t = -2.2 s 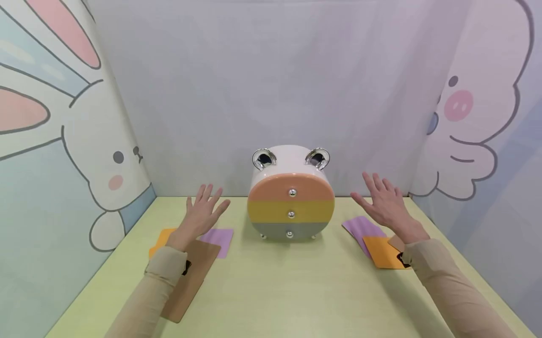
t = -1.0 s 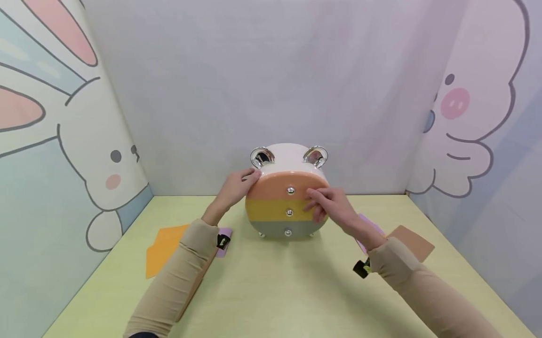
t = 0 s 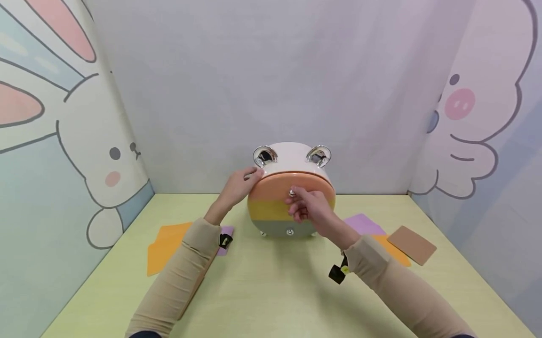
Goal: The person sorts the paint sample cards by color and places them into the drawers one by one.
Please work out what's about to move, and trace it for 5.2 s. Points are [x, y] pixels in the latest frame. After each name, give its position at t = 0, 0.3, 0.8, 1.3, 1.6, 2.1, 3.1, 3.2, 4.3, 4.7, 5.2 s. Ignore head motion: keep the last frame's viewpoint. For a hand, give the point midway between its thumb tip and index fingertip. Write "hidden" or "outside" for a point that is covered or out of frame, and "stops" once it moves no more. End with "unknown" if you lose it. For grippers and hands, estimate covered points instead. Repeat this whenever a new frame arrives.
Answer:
peach-orange drawer: [291, 188] [292, 189] [293, 193] [294, 196] [295, 199] [295, 201] stops
brown paint sample card: [412, 245] [412, 245] [412, 245] [412, 245] [412, 245] [412, 245] [412, 245] [412, 245] [412, 245] [410, 240] [405, 235]
right hand: [289, 197] [290, 202] [291, 209] [293, 214] [294, 218] [295, 225] [296, 232] [296, 232] [402, 222] [410, 240] [405, 236]

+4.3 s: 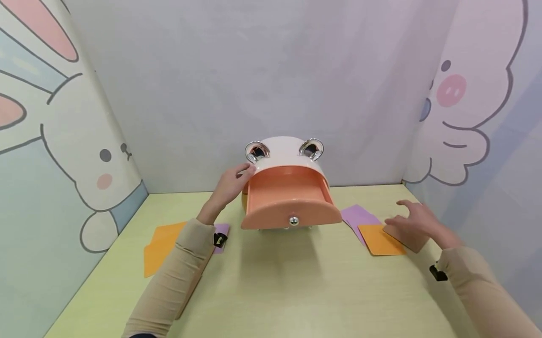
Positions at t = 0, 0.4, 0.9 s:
right hand: [397, 213] [405, 230] [400, 227]

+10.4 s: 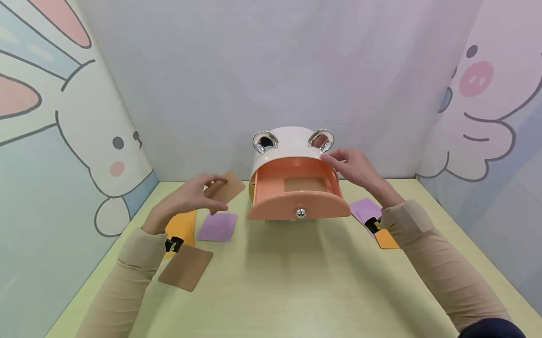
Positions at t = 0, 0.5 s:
brown paint sample card: [223, 191] [233, 182]
left hand: [225, 195] [235, 187]

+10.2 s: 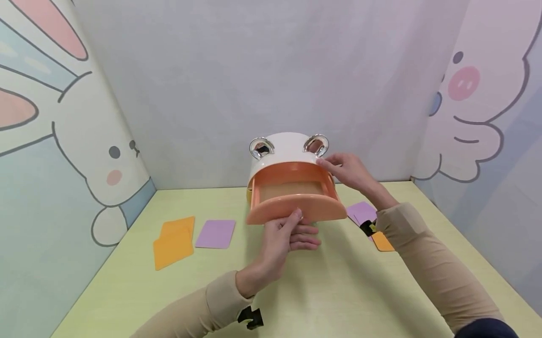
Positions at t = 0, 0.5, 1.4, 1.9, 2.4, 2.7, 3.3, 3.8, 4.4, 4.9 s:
peach-orange drawer: [296, 196] [294, 192] [292, 182] [291, 178] stops
yellow drawer: hidden hidden [291, 201] [291, 201] [291, 201] [291, 201] [291, 199] [291, 204] [294, 217] [296, 222]
left hand: [308, 218] [305, 211] [300, 191] [299, 184] [298, 182] [296, 206] [298, 206] [300, 216] [303, 238] [306, 247]

